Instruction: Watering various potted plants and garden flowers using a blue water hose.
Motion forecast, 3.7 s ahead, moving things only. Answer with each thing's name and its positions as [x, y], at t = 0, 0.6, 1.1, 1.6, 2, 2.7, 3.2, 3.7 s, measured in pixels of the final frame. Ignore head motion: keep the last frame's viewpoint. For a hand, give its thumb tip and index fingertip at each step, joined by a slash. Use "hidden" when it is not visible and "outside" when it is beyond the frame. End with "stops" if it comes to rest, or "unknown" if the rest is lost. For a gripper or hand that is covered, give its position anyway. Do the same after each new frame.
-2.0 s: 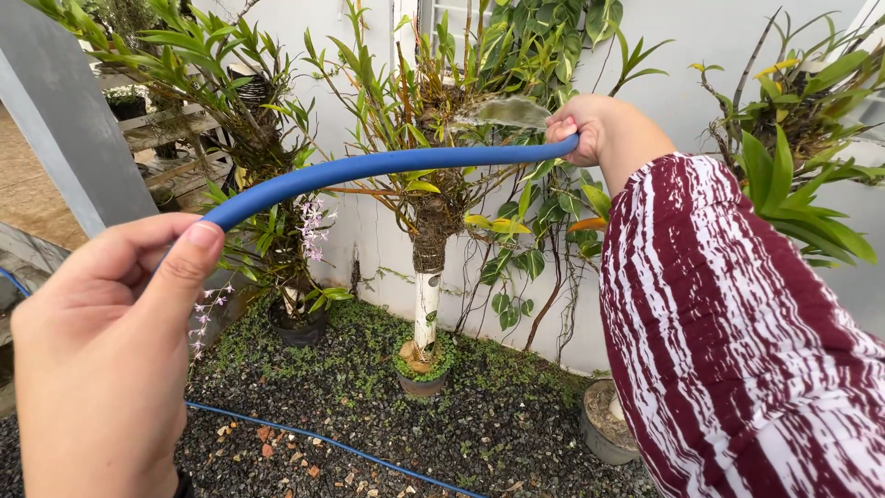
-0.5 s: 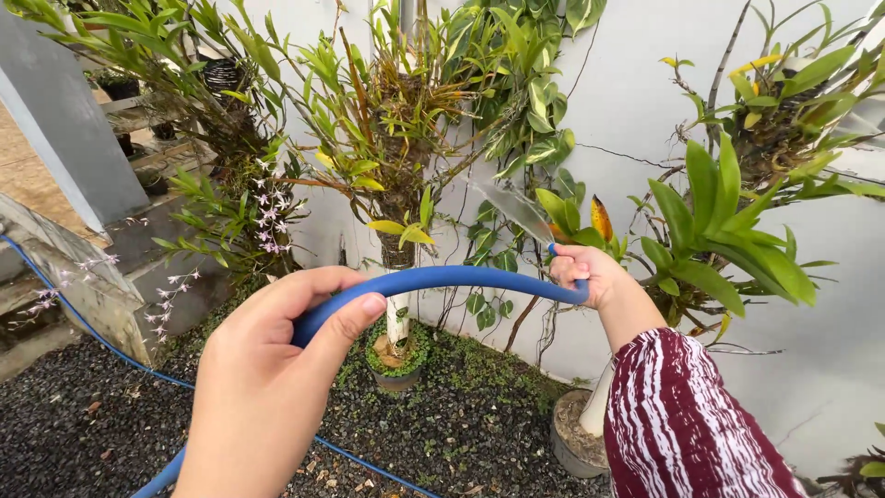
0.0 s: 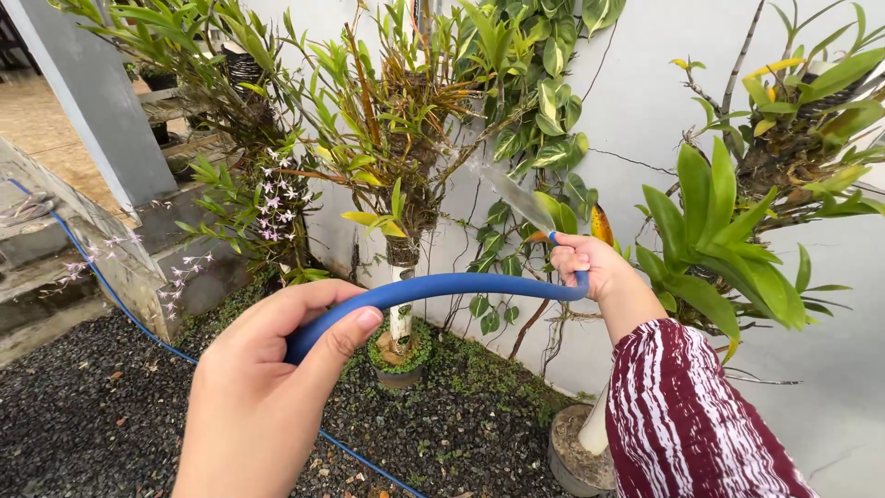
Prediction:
blue water hose: [442, 285] [451, 257] [440, 243] [439, 249] [440, 252] [414, 250] [377, 267] [283, 337]
left hand: [368, 321]/[358, 300] [356, 323]/[343, 300] [326, 312]/[315, 289] [333, 316]/[319, 294] [335, 317]/[322, 295] [294, 309]/[283, 288] [249, 314]/[242, 302] [108, 376]/[101, 357]
right hand: [557, 234]/[565, 244] [576, 178]/[582, 188] [575, 156]/[583, 166] [581, 160]/[586, 169] [573, 172]/[580, 182] [580, 192]/[582, 204] [562, 225]/[561, 238] [483, 313]/[483, 319]

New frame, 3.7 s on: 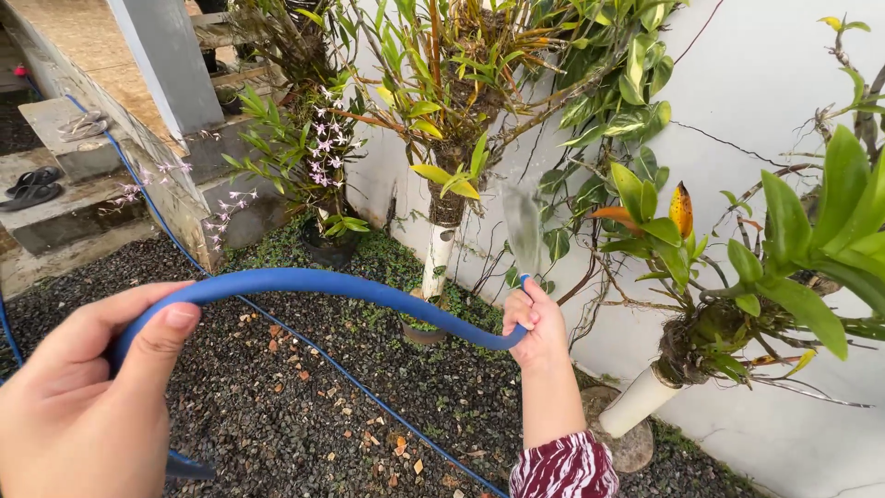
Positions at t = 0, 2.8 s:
blue water hose: [339, 284] [125, 3]
left hand: [186, 304]/[177, 285] outside
right hand: [531, 281]/[531, 288] [408, 11]/[405, 10]

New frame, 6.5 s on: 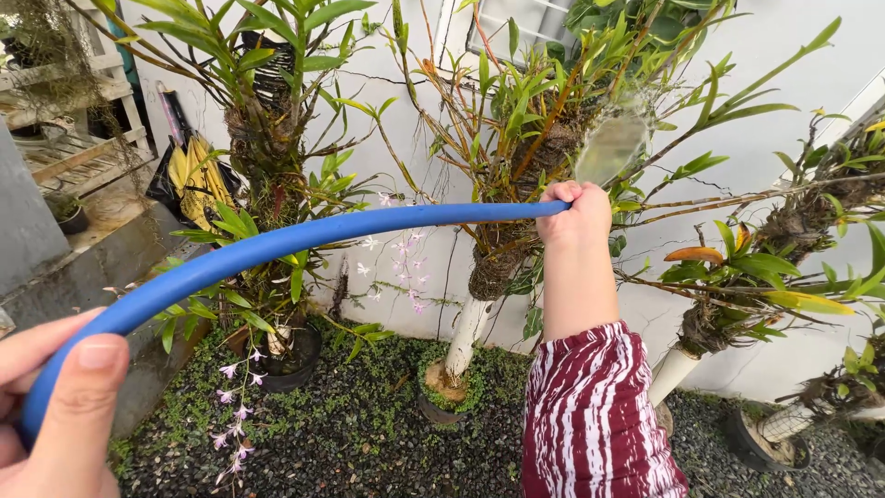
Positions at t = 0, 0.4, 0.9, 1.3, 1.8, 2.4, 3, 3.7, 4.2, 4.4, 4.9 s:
blue water hose: [318, 232] [302, 294] [280, 352] [348, 405] [414, 401] [505, 380] [742, 345] [778, 281] [752, 259] [764, 221] [805, 132]
left hand: [110, 348]/[87, 335] [140, 389]/[110, 376] [111, 457]/[97, 444] [242, 453]/[228, 428] [338, 416]/[330, 394] [454, 394]/[437, 377] [639, 344]/[623, 328] [759, 309]/[738, 288] [708, 277]/[690, 257] [698, 243]/[681, 230] [725, 136]/[710, 139]
right hand: [587, 184]/[580, 189] [507, 284]/[504, 286] [500, 301]/[501, 313] [513, 361]/[516, 373] [564, 380]/[570, 397] [634, 400]/[642, 415] outside outside outside outside outside

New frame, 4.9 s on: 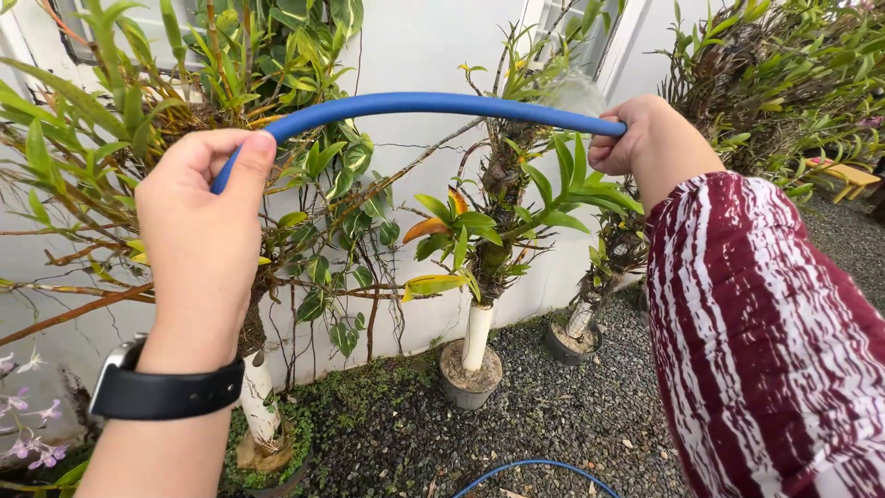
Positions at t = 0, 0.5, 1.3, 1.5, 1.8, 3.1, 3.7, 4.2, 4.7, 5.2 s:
blue water hose: [422, 102] [420, 90] [410, 123] [412, 127] [405, 124] [450, 95] [437, 114] [402, 111] [386, 186] [403, 292]
left hand: [266, 139]/[264, 144] [261, 121]/[261, 128] [257, 165]/[254, 165] [256, 174]/[254, 172] [246, 174]/[243, 170] [295, 146]/[294, 142] [278, 157]/[279, 151] [233, 144]/[229, 140] [248, 201]/[239, 191] [319, 313]/[303, 300]
right hand: [606, 120]/[618, 120] [612, 122]/[617, 122] [602, 142]/[605, 145] [601, 142]/[604, 144] [596, 126]/[604, 126] [657, 75]/[669, 72] [653, 99]/[663, 96] [604, 127]/[619, 130] [556, 214]/[558, 219] [534, 292]/[536, 301]

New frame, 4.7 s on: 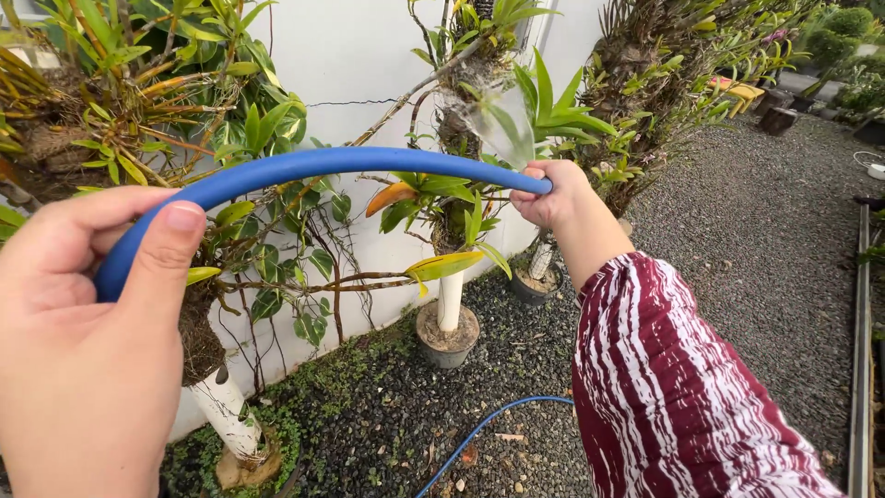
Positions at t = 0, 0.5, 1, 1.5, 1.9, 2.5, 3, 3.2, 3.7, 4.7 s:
blue water hose: [353, 159] [390, 279] [414, 361] [396, 381] [332, 366] [371, 350] [396, 344] [407, 348] [453, 359] [545, 337]
left hand: [195, 213]/[174, 199] [325, 344]/[298, 330] [397, 441]/[370, 418] [347, 474]/[318, 458] outside/[158, 494] [302, 436]/[275, 424] [343, 423]/[319, 406] [355, 423]/[330, 407] [426, 421]/[404, 397] [509, 370]/[493, 350]
right hand: [530, 166]/[535, 171] [512, 251]/[516, 259] [517, 315]/[525, 326] [524, 319]/[533, 334] [497, 298]/[504, 311] [501, 317]/[506, 325] [516, 309]/[522, 318] [530, 310]/[535, 320] [552, 319]/[559, 329] [616, 319]/[622, 325]

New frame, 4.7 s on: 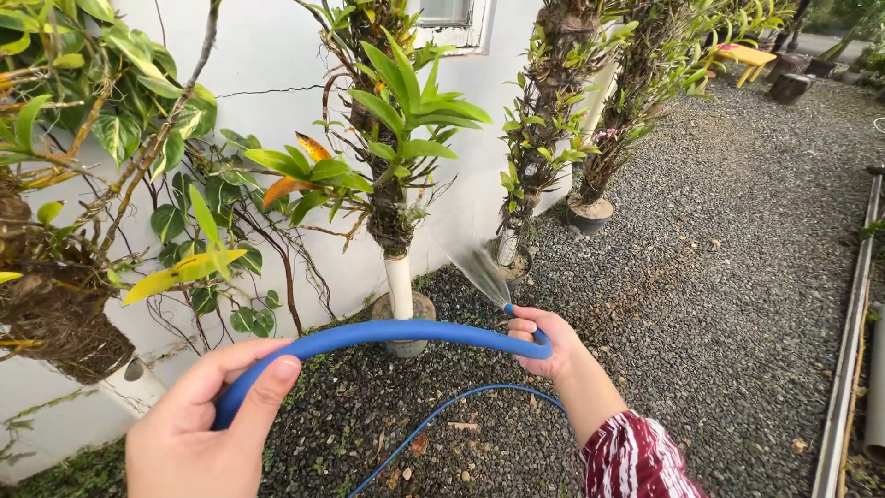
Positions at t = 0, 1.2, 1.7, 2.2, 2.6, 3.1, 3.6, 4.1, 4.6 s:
blue water hose: [401, 329] [512, 203] [470, 148] [458, 162] [594, 21] outside outside [631, 10] [622, 17]
right hand: [518, 305]/[522, 311] [555, 121]/[559, 123] [479, 51]/[488, 56] [473, 16]/[484, 22] [499, 2]/[515, 7] outside [537, 8]/[549, 10] [523, 9]/[532, 10] outside

